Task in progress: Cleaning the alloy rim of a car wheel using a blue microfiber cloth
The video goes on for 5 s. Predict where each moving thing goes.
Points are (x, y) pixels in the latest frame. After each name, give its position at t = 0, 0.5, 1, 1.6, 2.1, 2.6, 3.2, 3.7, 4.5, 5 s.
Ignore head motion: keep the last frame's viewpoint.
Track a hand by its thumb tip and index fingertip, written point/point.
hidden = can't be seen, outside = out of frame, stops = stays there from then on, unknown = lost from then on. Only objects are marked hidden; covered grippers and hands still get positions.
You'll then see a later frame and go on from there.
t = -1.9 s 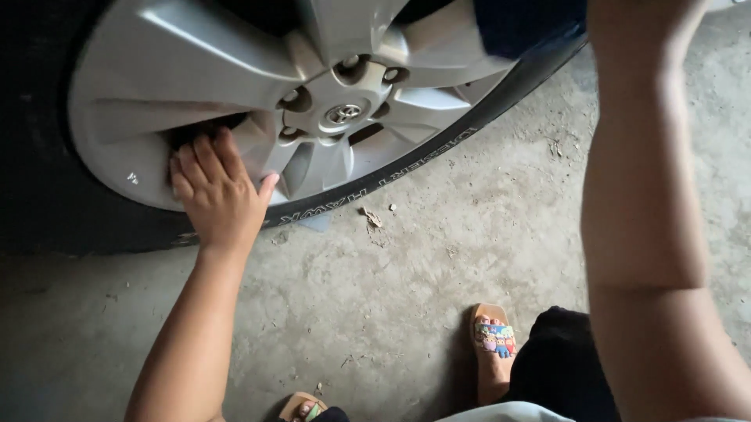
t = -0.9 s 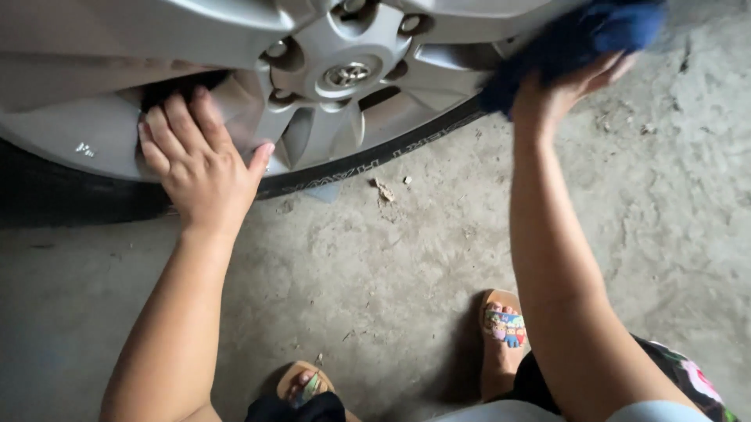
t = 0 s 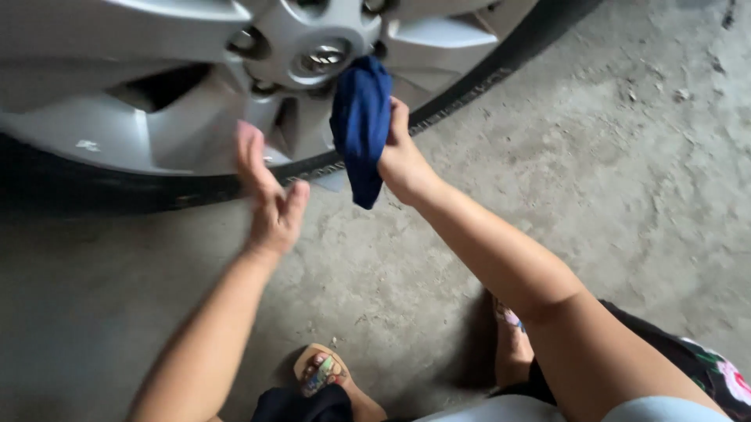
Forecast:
blue microfiber cloth: (361, 123) (304, 68) outside outside (5, 226) (97, 205) (189, 193) (258, 201) (338, 198) outside
left hand: (301, 187)/(257, 135) (355, 117)/(256, 24) outside unknown
right hand: (352, 138)/(378, 101) (443, 72)/(440, 6) (537, 19)/outside (570, 8)/outside (546, 14)/outside (512, 34)/outside (465, 76)/(457, 30) (391, 111)/(375, 81) (329, 183)/(314, 132) (356, 140)/(352, 82)

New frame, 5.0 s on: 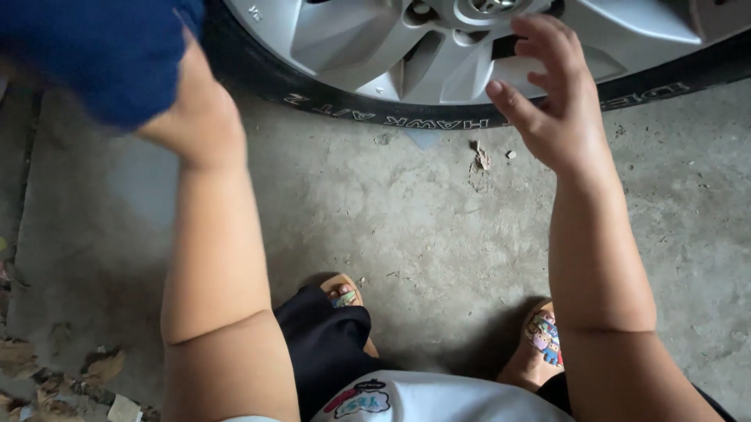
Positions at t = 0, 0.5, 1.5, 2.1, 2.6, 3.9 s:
blue microfiber cloth: (100, 56) (336, 101) (444, 164) (367, 132) (627, 88) (746, 40)
left hand: (187, 17)/(101, 34) (320, 118)/(331, 100) (447, 109)/(453, 100) (262, 25)/outside (251, 36)/outside (257, 29)/outside
right hand: (489, 87)/(512, 24) (487, 91)/(501, 38) (453, 148)/(452, 139) (379, 115)/(373, 114) (664, 74)/(665, 75) (684, 45)/outside

